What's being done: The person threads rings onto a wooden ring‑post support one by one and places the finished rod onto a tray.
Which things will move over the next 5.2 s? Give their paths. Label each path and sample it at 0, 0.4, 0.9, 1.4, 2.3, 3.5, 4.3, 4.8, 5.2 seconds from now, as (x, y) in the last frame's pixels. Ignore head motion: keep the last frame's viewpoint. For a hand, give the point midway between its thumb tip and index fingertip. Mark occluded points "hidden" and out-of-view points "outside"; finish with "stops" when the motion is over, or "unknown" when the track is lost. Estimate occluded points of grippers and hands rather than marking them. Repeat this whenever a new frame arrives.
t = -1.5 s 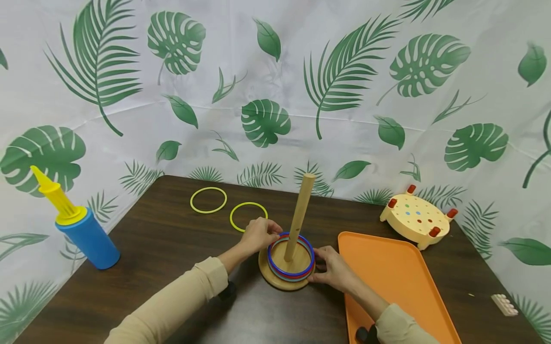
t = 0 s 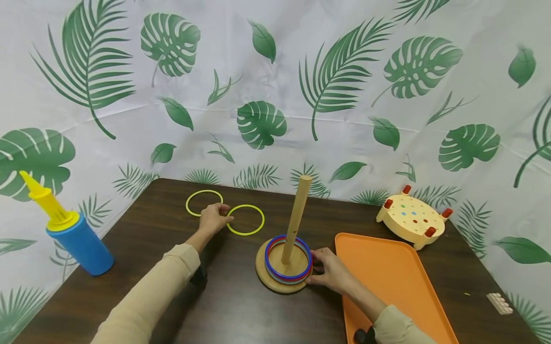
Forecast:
yellow ring: (245, 220) (245, 220) (245, 221) (244, 224) (241, 222) (268, 185) (301, 207) (293, 243) (289, 253)
left hand: (233, 213) (233, 215) (231, 216) (227, 218) (226, 216) (254, 180) (284, 196) (280, 229) (277, 236)

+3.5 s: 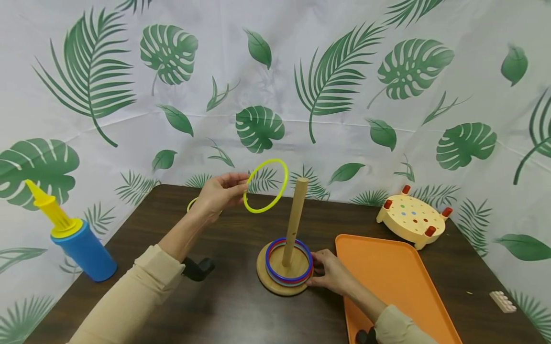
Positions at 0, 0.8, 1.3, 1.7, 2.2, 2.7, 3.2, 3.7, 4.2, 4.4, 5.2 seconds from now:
yellow ring: (265, 186) (298, 207) (292, 244) (288, 254) stops
left hand: (252, 182) (281, 197) (280, 230) (277, 237) (277, 241) (273, 239) (227, 210) (197, 203) (192, 207) (193, 207) (188, 212)

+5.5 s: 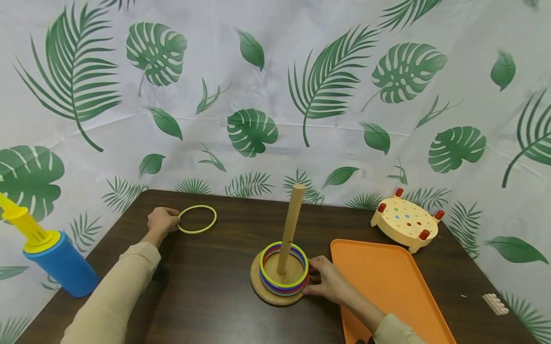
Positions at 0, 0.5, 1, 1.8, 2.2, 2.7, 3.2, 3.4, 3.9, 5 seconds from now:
yellow ring: (197, 219) (209, 206) (233, 190) (279, 194) (292, 215) (288, 250) (286, 262) stops
left hand: (181, 218) (194, 205) (218, 187) (262, 182) (276, 201) (274, 235) (274, 244) (274, 245) (274, 247) (275, 240)

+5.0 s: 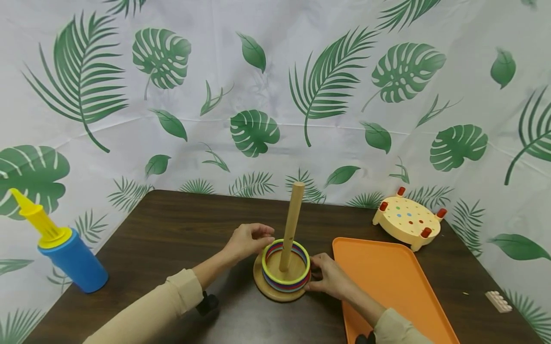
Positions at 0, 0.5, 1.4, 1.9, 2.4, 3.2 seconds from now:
left hand: (277, 236) (287, 234) (293, 244) (292, 244) (291, 237) unknown
right hand: (305, 274) (307, 271) (355, 254) (429, 290) (426, 304) unknown

